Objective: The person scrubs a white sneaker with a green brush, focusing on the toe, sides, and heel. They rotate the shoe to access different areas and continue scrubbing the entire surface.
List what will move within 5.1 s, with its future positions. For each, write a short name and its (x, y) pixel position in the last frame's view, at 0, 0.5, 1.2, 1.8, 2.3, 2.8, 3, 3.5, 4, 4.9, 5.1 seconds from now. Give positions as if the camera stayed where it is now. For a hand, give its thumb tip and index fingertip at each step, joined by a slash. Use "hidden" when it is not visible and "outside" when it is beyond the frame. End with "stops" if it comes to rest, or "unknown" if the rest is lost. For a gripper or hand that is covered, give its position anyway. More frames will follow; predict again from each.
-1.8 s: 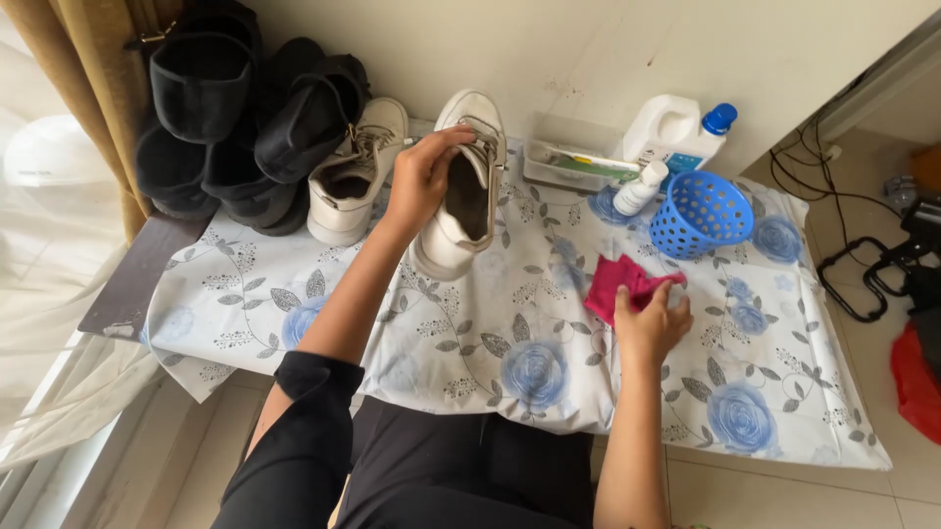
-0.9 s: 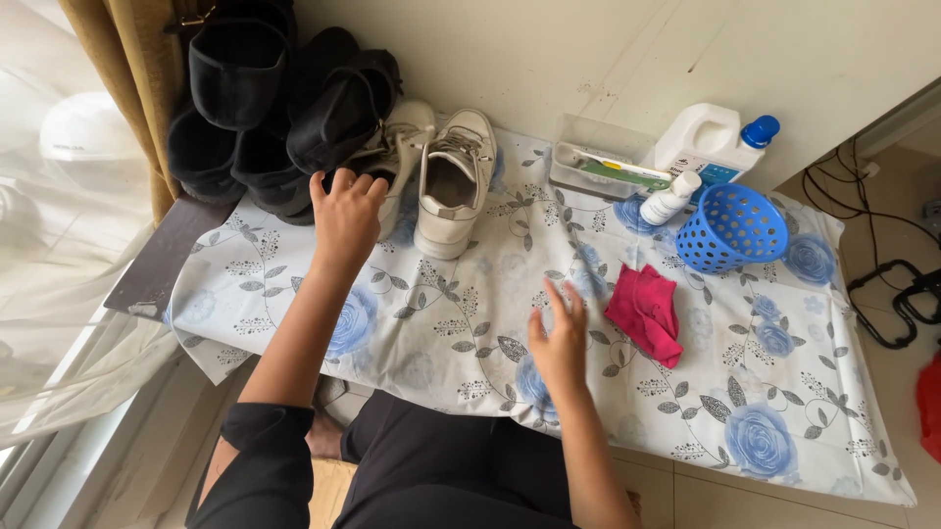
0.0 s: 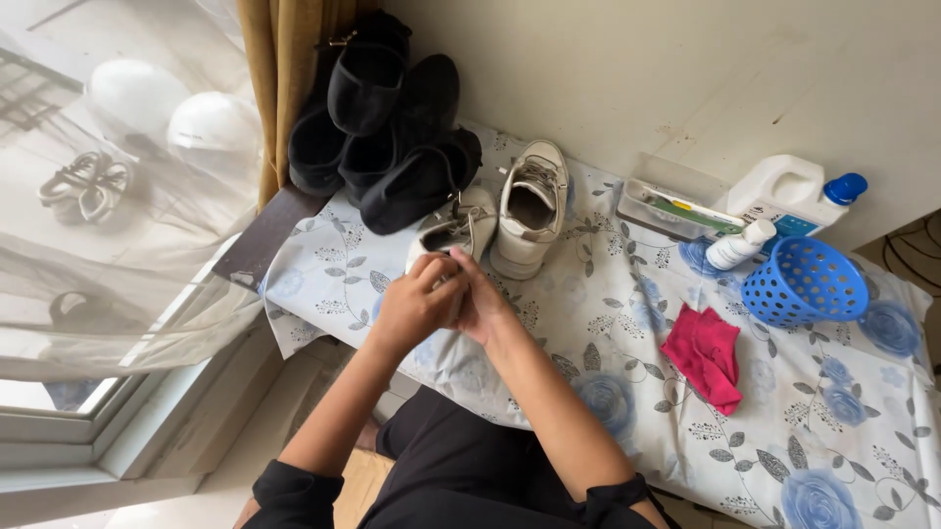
white sneaker: (531, 207) (531, 207) (531, 207) (531, 207) (531, 207) (531, 207) (531, 207) (550, 199) (518, 186) (510, 192) (510, 192)
white sneaker: (453, 240) (453, 263) (453, 266) (437, 253) (489, 242) (627, 314) (620, 309) (617, 310) (617, 310) (621, 309) (615, 304)
pink cloth: (703, 354) (703, 354) (703, 354) (703, 354) (703, 354) (703, 354) (703, 354) (708, 333) (777, 361) (850, 336) (850, 336)
black suede shoe with buckle strap: (419, 182) (419, 182) (421, 69) (370, 62) (378, 86) stops
left hand: (457, 278)/(465, 282) (399, 246)/(391, 206) (425, 116)/(428, 130) (354, 100)/(335, 110) (455, 254)/(444, 210) (606, 381)/(589, 349) (609, 370)/(598, 337) (549, 255)/(536, 226) (504, 221)/(492, 220) (625, 288)/(640, 283) (621, 275)/(636, 275)
right hand: (451, 242)/(430, 260) (461, 269)/(455, 279) (451, 284)/(462, 281) (442, 294)/(448, 275) (489, 288)/(491, 277) (631, 344)/(621, 341) (636, 329)/(630, 336) (702, 362)/(729, 343) (794, 388)/(816, 371) (723, 208)/(722, 210) (721, 210)/(721, 212)

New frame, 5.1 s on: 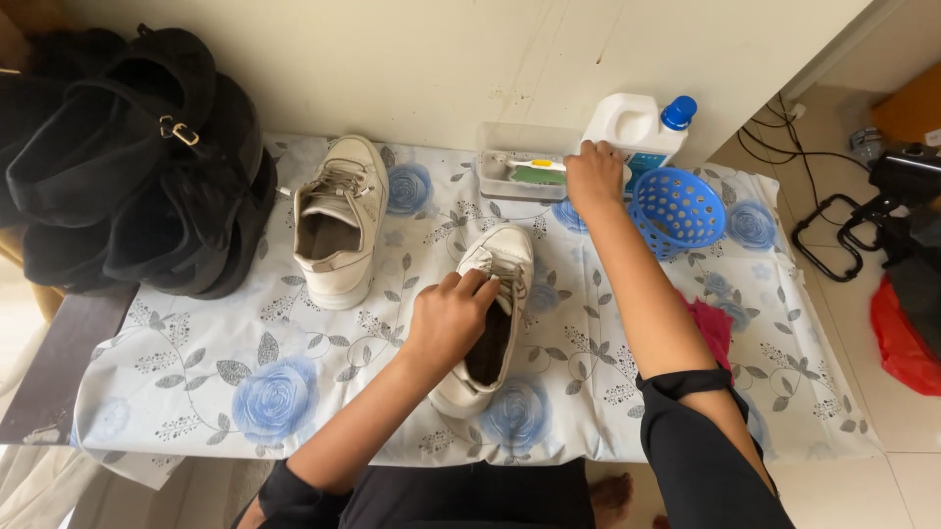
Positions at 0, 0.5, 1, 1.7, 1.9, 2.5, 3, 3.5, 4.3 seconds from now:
white sneaker: (487, 316) (478, 317) (451, 335) stops
green brush: (538, 176) (538, 176) (538, 176) (534, 177) (543, 157) (535, 270) (511, 300) (486, 355) (477, 323)
yellow and white toothbrush: (543, 163) (518, 153) (529, 177) (528, 188) stops
left hand: (475, 295)/(491, 289) (458, 338)/(476, 332) (422, 322)/(439, 331) (477, 370)/(459, 343) (466, 362)/(460, 345) (462, 376)/(454, 340) (463, 367)/(442, 377) (453, 363)/(441, 361) (449, 366)/(438, 366)
right hand: (571, 171)/(572, 172) (560, 167)/(545, 146) (555, 189)/(560, 194) (567, 183)/(541, 174) (563, 169)/(560, 155) (553, 304)/(548, 283) (522, 350)/(521, 311) (491, 424)/(491, 369) (492, 386)/(488, 340)

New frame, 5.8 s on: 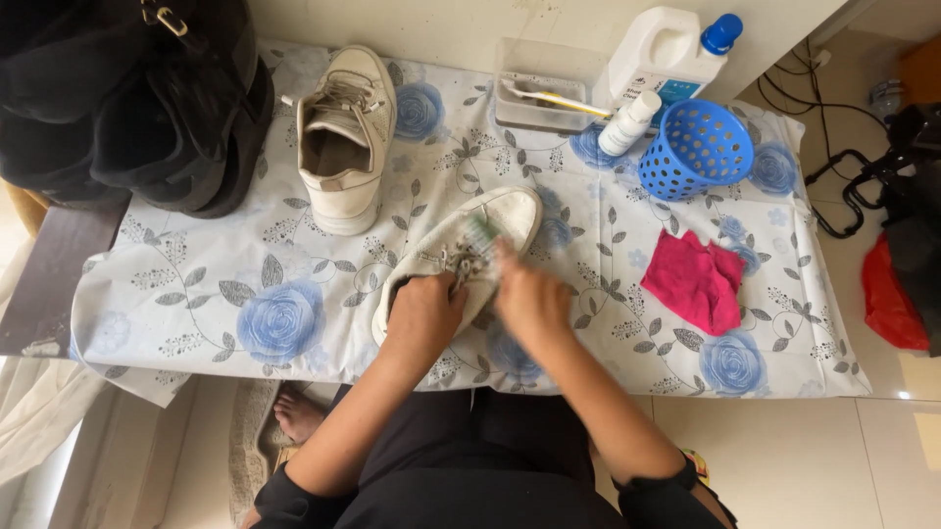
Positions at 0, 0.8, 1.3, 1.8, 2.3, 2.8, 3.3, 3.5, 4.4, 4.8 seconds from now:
white sneaker: (460, 260) (459, 260) (460, 274) (485, 302) (502, 306) (464, 262) stops
green brush: (484, 238) (504, 284) (536, 244) (563, 221) (583, 246) (528, 199) (524, 176) (514, 241) (520, 231) (537, 226)
left hand: (459, 290)/(451, 295) (460, 276)/(453, 286) (423, 247)/(425, 266) (468, 310)/(445, 293) (485, 313)/(474, 305) (470, 293)/(483, 278) (469, 294)/(480, 276) stops
right hand: (512, 274)/(504, 240) (510, 322)/(520, 287) (541, 305)/(548, 266) (560, 278)/(558, 237) (590, 302)/(589, 259) (530, 242)/(529, 207) (522, 227)/(526, 190) (520, 296)/(520, 254) (526, 278)/(525, 245) (551, 268)/(539, 244)

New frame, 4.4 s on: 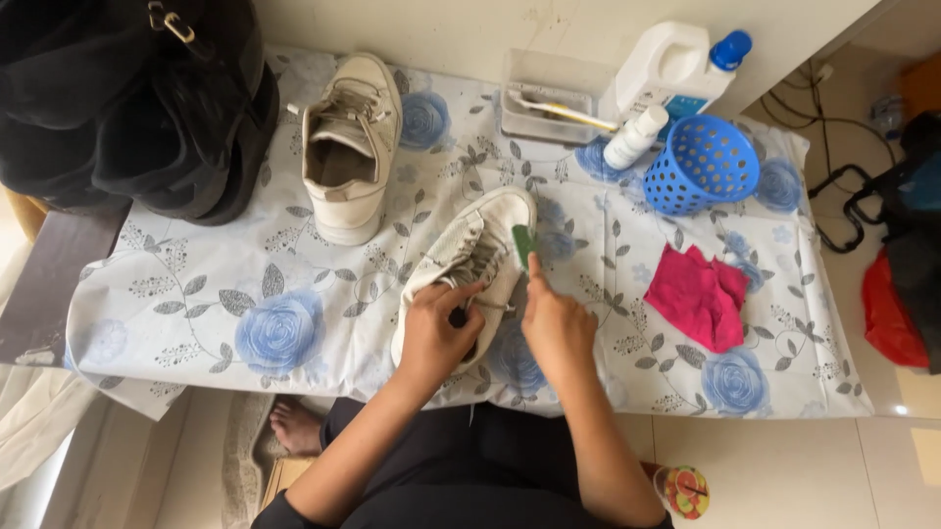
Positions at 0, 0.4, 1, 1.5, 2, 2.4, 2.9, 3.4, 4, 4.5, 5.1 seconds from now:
green brush: (523, 247) (541, 241) (520, 202) (522, 193) (498, 176) (502, 175) (503, 180) (513, 219) (485, 292) (487, 300) (499, 242)
left hand: (471, 306)/(481, 289) (469, 305)/(481, 286) (465, 304)/(476, 286) (467, 306)/(478, 286) (468, 308)/(477, 291) (466, 307)/(478, 289) (466, 305)/(477, 287) (468, 303)/(431, 249) (460, 312)/(441, 269) stops
right hand: (530, 295)/(529, 261) (555, 285)/(542, 260) (527, 248)/(521, 214) (518, 235)/(521, 202) (510, 218)/(510, 188) (508, 215)/(508, 186) (510, 216)/(506, 191) (516, 270)/(513, 231) (502, 351)/(496, 308) (505, 356)/(492, 314) (512, 291)/(515, 257)

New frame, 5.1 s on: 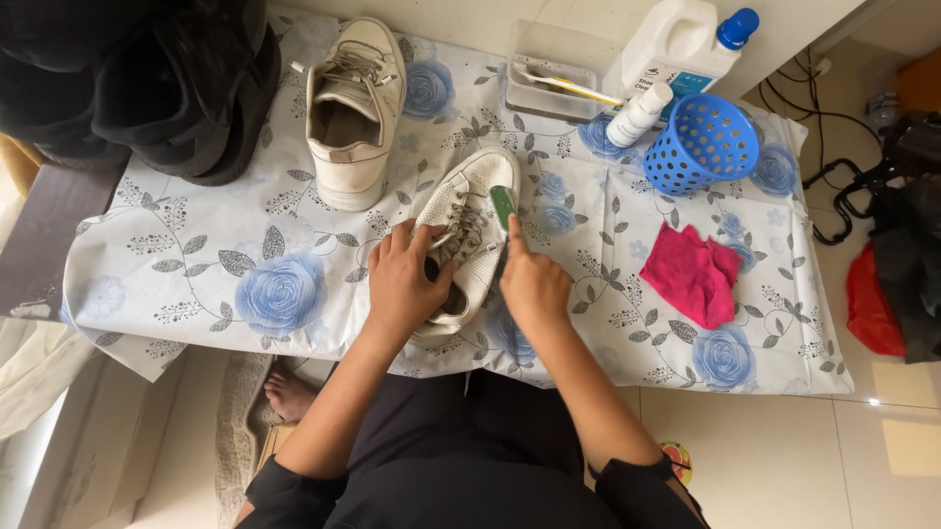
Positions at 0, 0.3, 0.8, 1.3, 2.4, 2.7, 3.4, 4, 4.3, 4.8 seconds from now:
green brush: (503, 207) (480, 266) (492, 222) (470, 231) (491, 291) (520, 213) (496, 271) (506, 221) (479, 298) (484, 272)
left hand: (453, 270)/(439, 234) (448, 267)/(439, 236) (445, 268)/(438, 238) (443, 266)/(435, 237) (445, 262)/(438, 241) (443, 261)/(437, 238) (416, 249)/(416, 204) stops
right hand: (514, 256)/(518, 223) (494, 320)/(485, 277) (499, 274)/(500, 235) (489, 268)/(480, 242) (495, 346)/(496, 304) (513, 260)/(522, 220) (508, 329)/(504, 280) (509, 282)/(511, 235) (500, 356)/(489, 309) (501, 330)/(489, 284)

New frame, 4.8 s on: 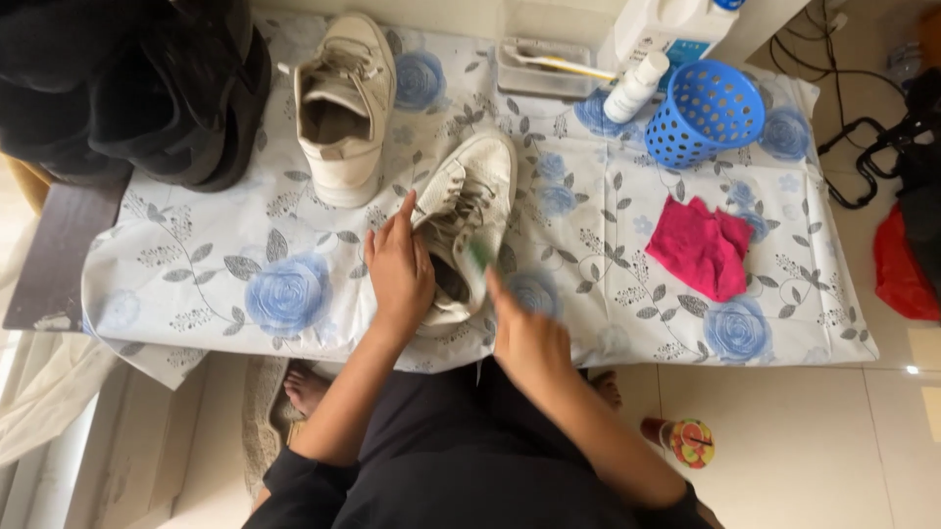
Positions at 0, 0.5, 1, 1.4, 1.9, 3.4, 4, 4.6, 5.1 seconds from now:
white sneaker: (460, 225) (460, 229) (455, 224) (492, 213) (495, 212) (497, 179) (487, 178) (495, 184) (495, 182)
green brush: (479, 256) (494, 228) (555, 201) (560, 197) (515, 208) (562, 50) (551, 87) (481, 210) (573, 159)
left hand: (412, 237)/(411, 192) (412, 239)/(411, 193) (479, 298)/(468, 288) (444, 227)/(430, 247) (451, 225)/(440, 250) (450, 180)/(429, 203) (440, 172)/(425, 195) (448, 180)/(433, 203) (446, 175)/(440, 207)
right hand: (500, 312)/(485, 267) (511, 281)/(503, 237) (561, 236)/(561, 212) (563, 260)/(567, 226) (517, 262)/(511, 245) (585, 49)/(586, 48) (577, 132)/(571, 103) (512, 260)/(500, 225) (585, 213)/(591, 176)

